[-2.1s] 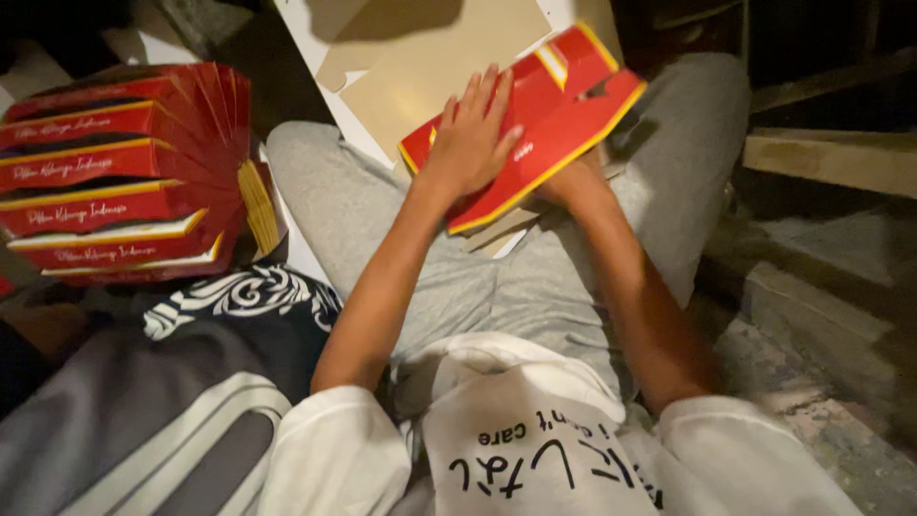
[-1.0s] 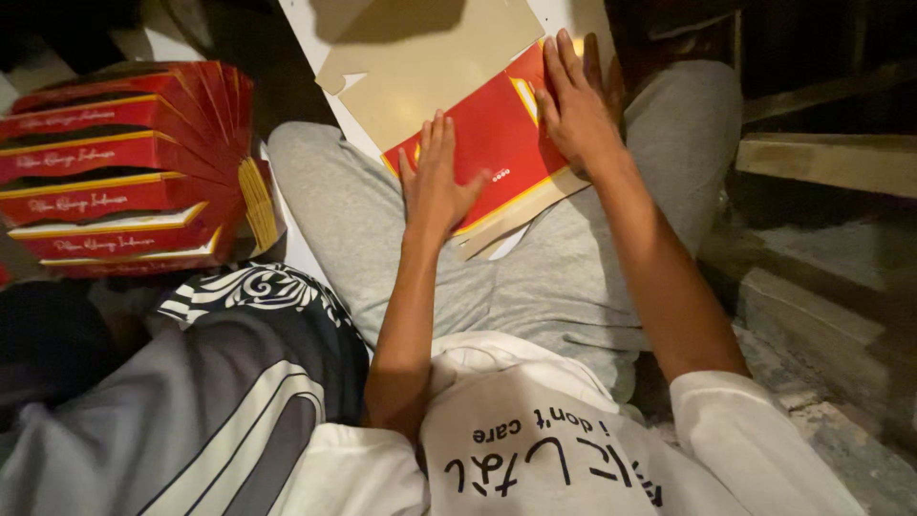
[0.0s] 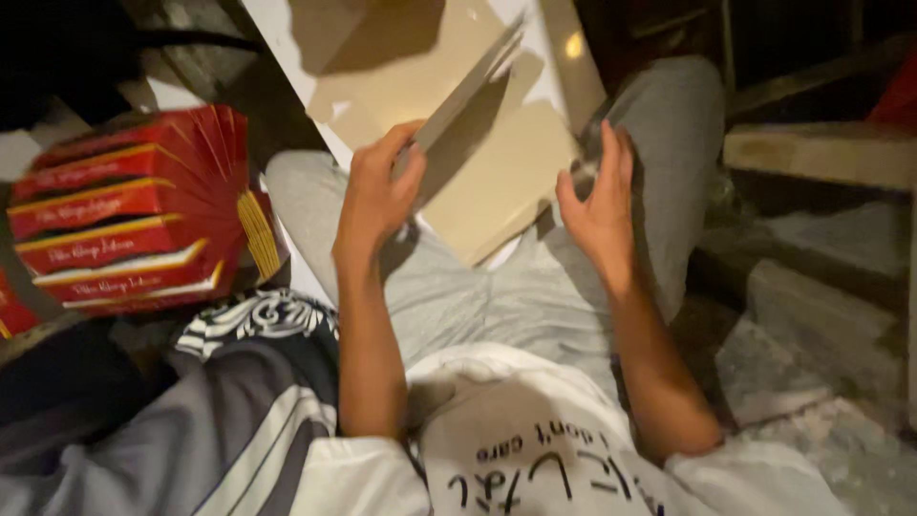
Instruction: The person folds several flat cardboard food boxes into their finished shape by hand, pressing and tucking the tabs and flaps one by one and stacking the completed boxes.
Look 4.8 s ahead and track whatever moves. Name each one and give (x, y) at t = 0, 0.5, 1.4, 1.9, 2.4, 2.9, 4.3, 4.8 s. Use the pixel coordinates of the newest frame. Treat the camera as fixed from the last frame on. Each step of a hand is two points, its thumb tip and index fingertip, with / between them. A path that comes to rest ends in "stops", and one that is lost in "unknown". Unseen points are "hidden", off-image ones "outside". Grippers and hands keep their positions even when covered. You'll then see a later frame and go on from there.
red and tan cardboard food box blank: (458, 103) (432, 118) (504, 74) (501, 87) (501, 89) (504, 100) (494, 91) (495, 97)
left hand: (428, 159)/(426, 120) (282, 165)/(257, 143) (408, 140)/(383, 113) (417, 193)/(419, 167) (426, 195)/(426, 179) (417, 163)/(402, 172) (382, 101)/(368, 91) (370, 143)/(380, 107)
right hand: (566, 177)/(613, 126) (572, 158)/(643, 107) (564, 144)/(571, 99) (475, 170)/(462, 128) (479, 179)/(467, 136) (487, 194)/(469, 155) (468, 209)/(449, 181) (470, 208)/(448, 178)

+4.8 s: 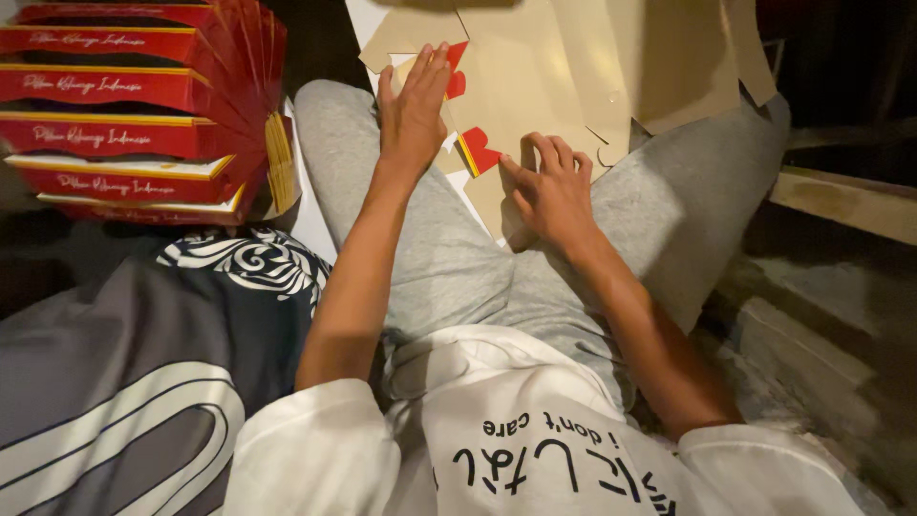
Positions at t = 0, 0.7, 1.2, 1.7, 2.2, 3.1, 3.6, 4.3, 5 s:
red and tan cardboard food box blank: (573, 86) (562, 83) (562, 74) (565, 72) (557, 69) (557, 66) (562, 59) (560, 62) (553, 70)
left hand: (425, 104)/(446, 68) (562, 206)/(559, 164) (532, 183)/(538, 166) (527, 166)/(529, 155) (518, 151)/(496, 111) (509, 71)/(480, 21) (502, 47)/outside (509, 105)/(508, 46) (513, 138)/(500, 88)
right hand: (516, 197)/(502, 161) (611, 191)/(618, 163) (610, 194)/(599, 152) (572, 152)/(569, 138) (546, 140)/(567, 98) (537, 159)/(568, 96) (538, 153)/(568, 92) (535, 150)/(556, 96) (577, 134)/(591, 93)

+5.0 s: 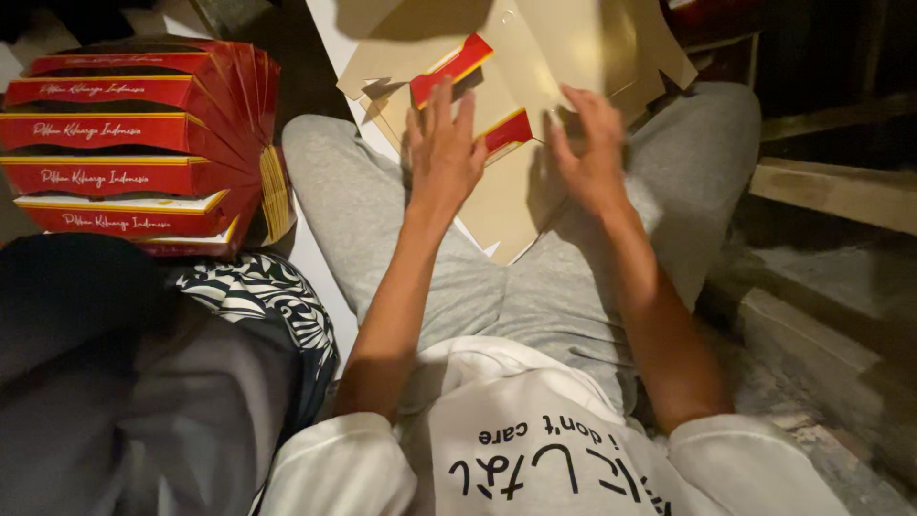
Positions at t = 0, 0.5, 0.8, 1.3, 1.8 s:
left hand: (489, 142)/(471, 94) (514, 147)/(512, 113) (498, 138)/(510, 97) (549, 191)/(547, 172) (550, 139)/(553, 117)
right hand: (552, 134)/(562, 92) (569, 168)/(597, 130) (572, 170)/(594, 140) (567, 176)/(584, 141) (569, 160)/(578, 132)

